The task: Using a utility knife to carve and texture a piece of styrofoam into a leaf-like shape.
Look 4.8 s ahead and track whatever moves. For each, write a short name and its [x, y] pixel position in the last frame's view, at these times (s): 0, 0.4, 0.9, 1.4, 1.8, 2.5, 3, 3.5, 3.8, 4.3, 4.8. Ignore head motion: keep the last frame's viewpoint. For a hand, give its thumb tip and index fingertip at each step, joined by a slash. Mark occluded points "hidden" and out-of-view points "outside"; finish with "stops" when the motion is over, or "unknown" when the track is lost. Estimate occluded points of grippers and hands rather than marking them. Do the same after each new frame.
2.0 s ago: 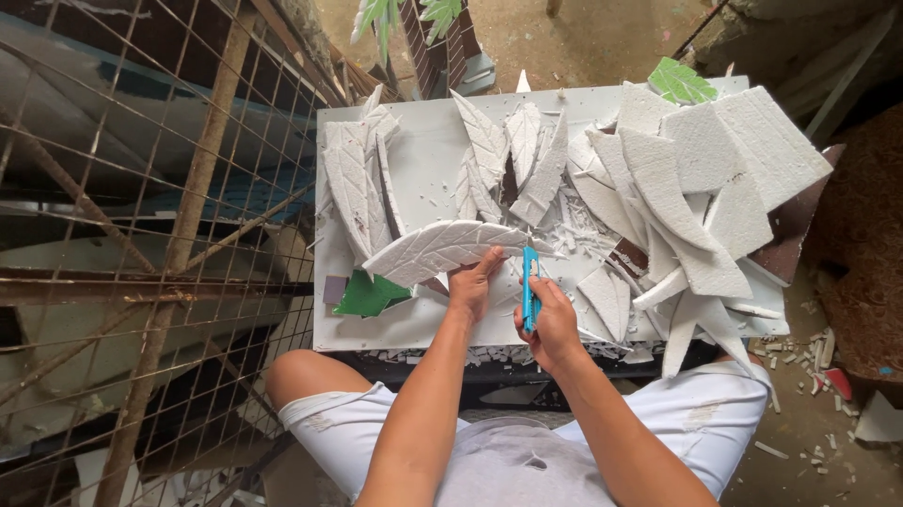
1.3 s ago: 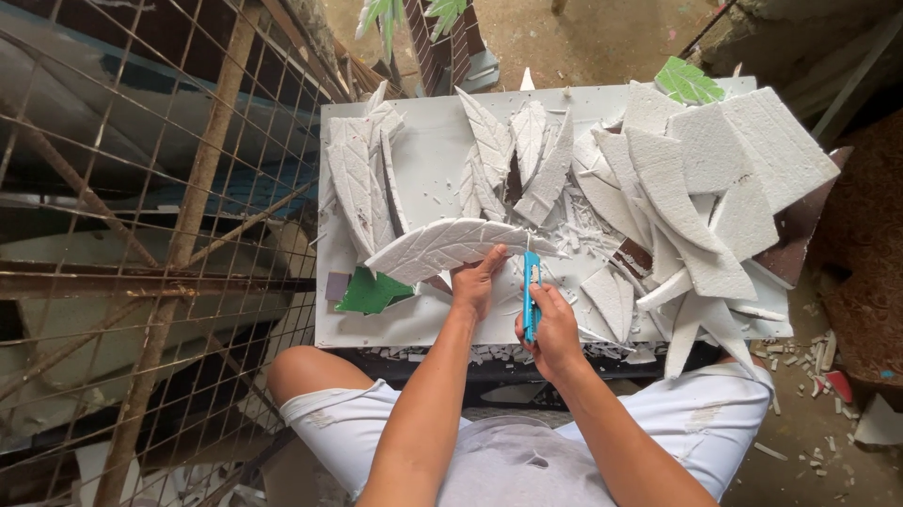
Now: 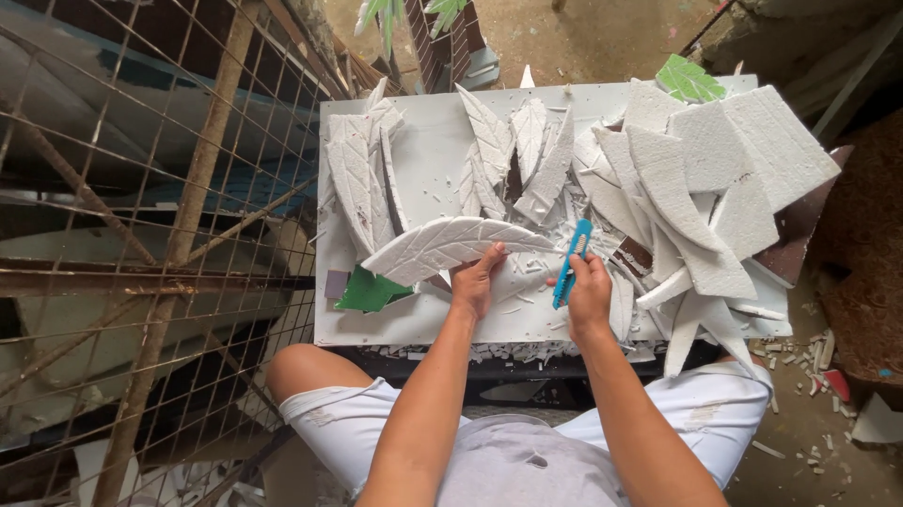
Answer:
carved white styrofoam leaf: [451, 244] [444, 238] [434, 246] [432, 246] [433, 247] [431, 246] [431, 247] [432, 246] [433, 244] [424, 232] [417, 230]
blue utility knife: [573, 261] [552, 256] [540, 284] [535, 286] [539, 282] [537, 280] [543, 283] [586, 296] [587, 285] [554, 280] [555, 279]
left hand: [508, 245]/[500, 248] [511, 249]/[502, 249] [509, 243]/[500, 244] [507, 245]/[491, 234] [507, 245]/[490, 234] [505, 243]/[488, 234] [505, 243]/[487, 235] [503, 242]/[492, 241] [505, 242]/[496, 244] [519, 217]/[503, 209] [515, 212]/[501, 204]
right hand: [574, 258]/[573, 259] [552, 255]/[550, 256] [546, 304]/[543, 272] [539, 307]/[536, 274] [540, 300]/[538, 269] [541, 299]/[538, 269] [546, 305]/[544, 273] [579, 308]/[589, 283] [582, 293]/[590, 272] [554, 301]/[558, 261] [555, 303]/[558, 262]

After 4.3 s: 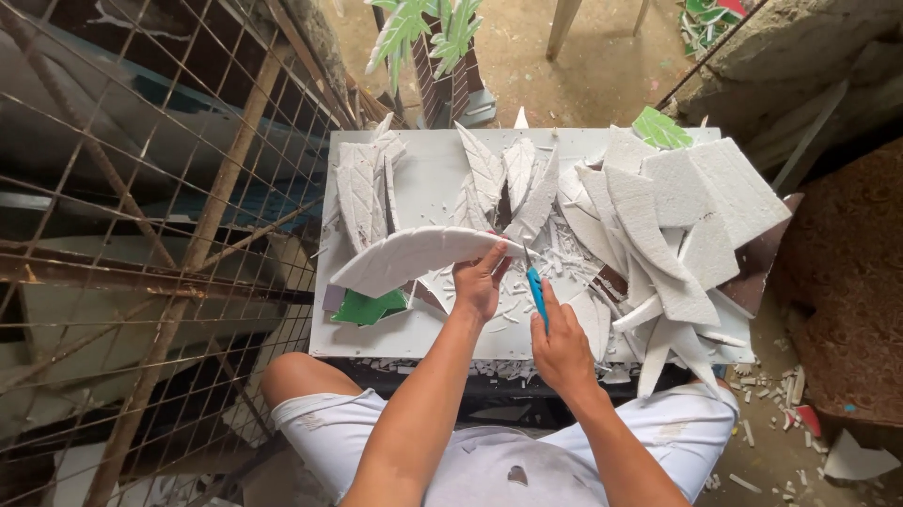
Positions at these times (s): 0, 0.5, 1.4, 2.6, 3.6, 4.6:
carved white styrofoam leaf: [420, 249] [415, 247] [423, 236] [546, 233] [571, 249] [577, 247]
blue utility knife: [538, 297] [538, 297] [574, 257] [593, 251] [522, 311] [510, 321]
left hand: [508, 240]/[494, 232] [505, 235]/[493, 228] [520, 253]/[506, 247] [488, 268]/[479, 256] [499, 261]/[493, 268] [508, 265]/[498, 268]
right hand: [537, 316]/[542, 280] [538, 318]/[542, 282] [560, 268]/[570, 255] [557, 245]/[579, 253] [524, 316]/[504, 303] [509, 322]/[499, 322]

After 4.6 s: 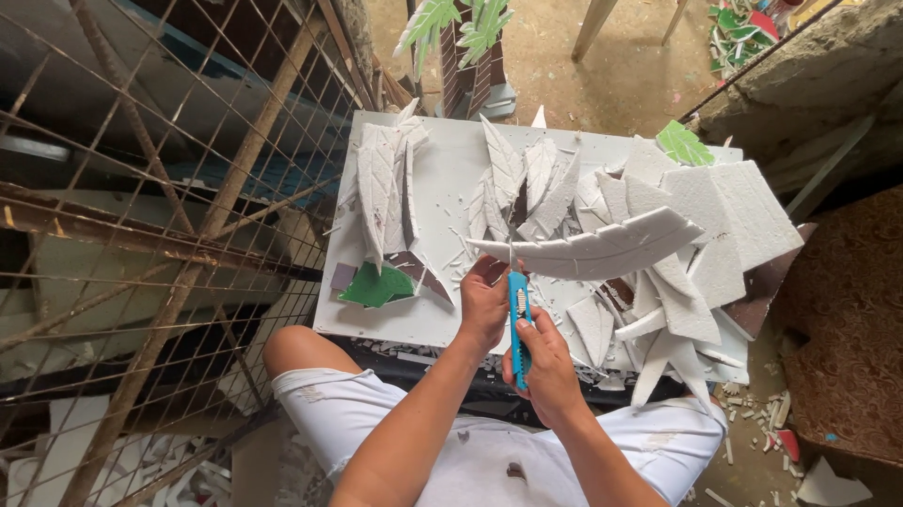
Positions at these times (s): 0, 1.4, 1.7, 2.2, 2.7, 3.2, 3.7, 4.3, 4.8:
carved white styrofoam leaf: [593, 253] [595, 262] [595, 265] [596, 267] [604, 277] [599, 277] [577, 259] [576, 258] [583, 267]
blue utility knife: [519, 320] [513, 313] [507, 310] [497, 316] [490, 297] [485, 301] [534, 317] stops
left hand: [521, 264]/[511, 266] [530, 273]/[517, 267] [531, 273]/[516, 280] [529, 273]/[514, 291] [529, 285]/[525, 274] [519, 280]/[514, 273] [500, 254]/[492, 249] [514, 257]/[510, 249] [521, 261]/[518, 260]
right hand: [519, 320]/[509, 319] [514, 312]/[503, 307] [508, 309]/[498, 303] [498, 313]/[489, 315] [491, 297]/[482, 290] [488, 301]/[478, 291] [535, 317]/[525, 307] [526, 321]/[517, 317] [530, 315]/[515, 308]

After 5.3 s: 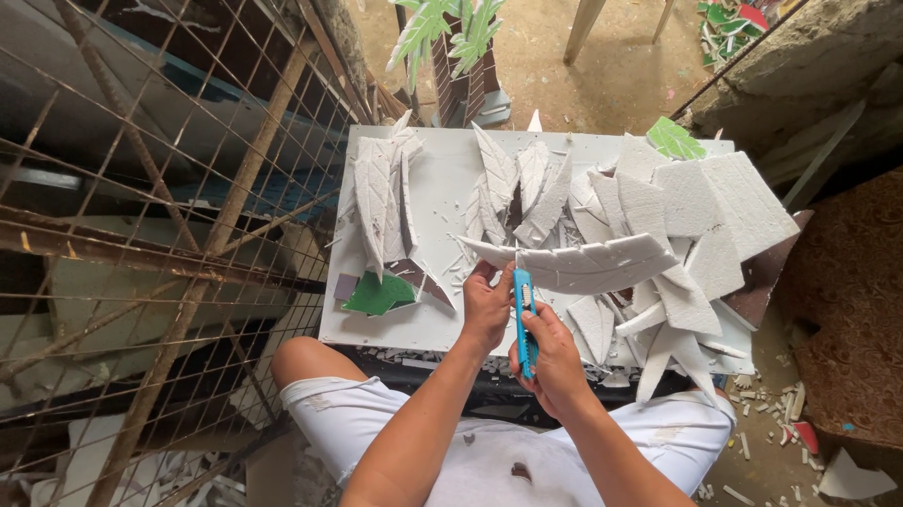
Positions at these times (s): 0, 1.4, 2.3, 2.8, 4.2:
carved white styrofoam leaf: [578, 268] [562, 266] [553, 261] [557, 265] [556, 270]
blue utility knife: [525, 314] [559, 300] [537, 319] [537, 315] [555, 293]
left hand: [516, 262]/[511, 255] [497, 259]/[489, 251] [513, 257]/[506, 253] [517, 260]/[511, 256] [521, 264]/[506, 256]
right hand: [525, 313]/[511, 303] [559, 302]/[550, 291] [538, 318]/[523, 309] [537, 313]/[521, 306] [557, 295]/[550, 290]

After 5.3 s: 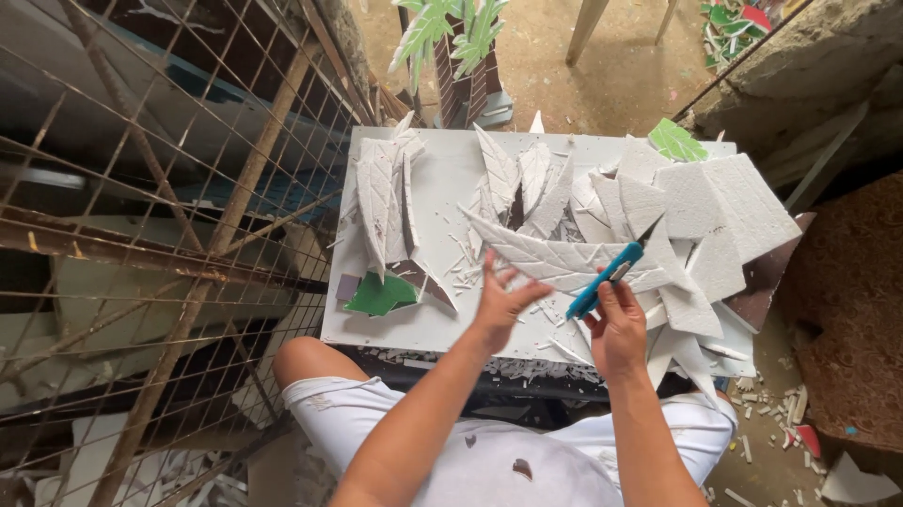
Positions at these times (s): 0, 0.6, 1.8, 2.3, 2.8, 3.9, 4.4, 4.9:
carved white styrofoam leaf: [567, 263] [561, 276] [523, 264] [524, 265] stops
blue utility knife: [608, 276] [611, 288] [580, 304] [552, 316] [555, 320] [550, 320] [547, 318] [542, 317]
left hand: [555, 290]/[488, 250] [430, 230]/[422, 226] [523, 264]/[517, 255] [528, 265]/[521, 261] stops
right hand: [603, 283]/[603, 267] [606, 298]/[605, 279] [580, 312]/[568, 299] [553, 323]/[551, 296] [558, 323]/[552, 303] [551, 321]/[547, 298] [548, 319]/[546, 293] [541, 317]/[536, 296]

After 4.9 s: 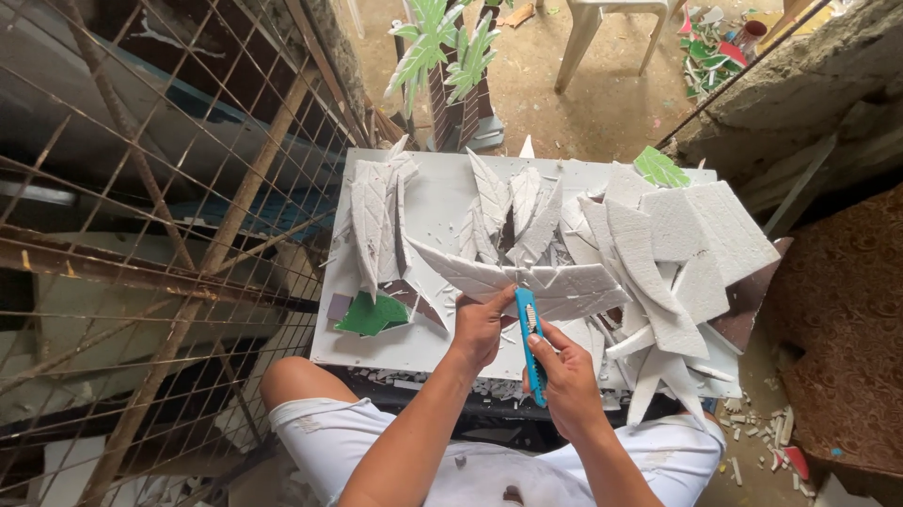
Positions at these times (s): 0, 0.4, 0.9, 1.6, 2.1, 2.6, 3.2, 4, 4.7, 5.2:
carved white styrofoam leaf: [519, 287] [520, 289] [503, 276] [508, 273] [480, 263] [491, 276] stops
blue utility knife: [531, 337] [523, 329] [545, 311] [532, 302] [554, 308] [593, 267] [599, 266] [533, 325] [531, 320] [524, 320]
left hand: [519, 287]/[516, 284] [518, 287]/[516, 290] [507, 273]/[491, 262] [519, 271]/[502, 260] [502, 268]/[486, 259] [511, 287]/[493, 276] [514, 287]/[496, 276] [517, 278]/[503, 269] stops
right hand: [530, 337]/[524, 316] [523, 326]/[516, 306] [547, 312]/[538, 299] [533, 302]/[525, 289] [553, 311]/[552, 298] [595, 260]/[585, 261] [599, 261]/[593, 261] [535, 322]/[531, 304] [535, 315]/[531, 301] [526, 315]/[523, 300]

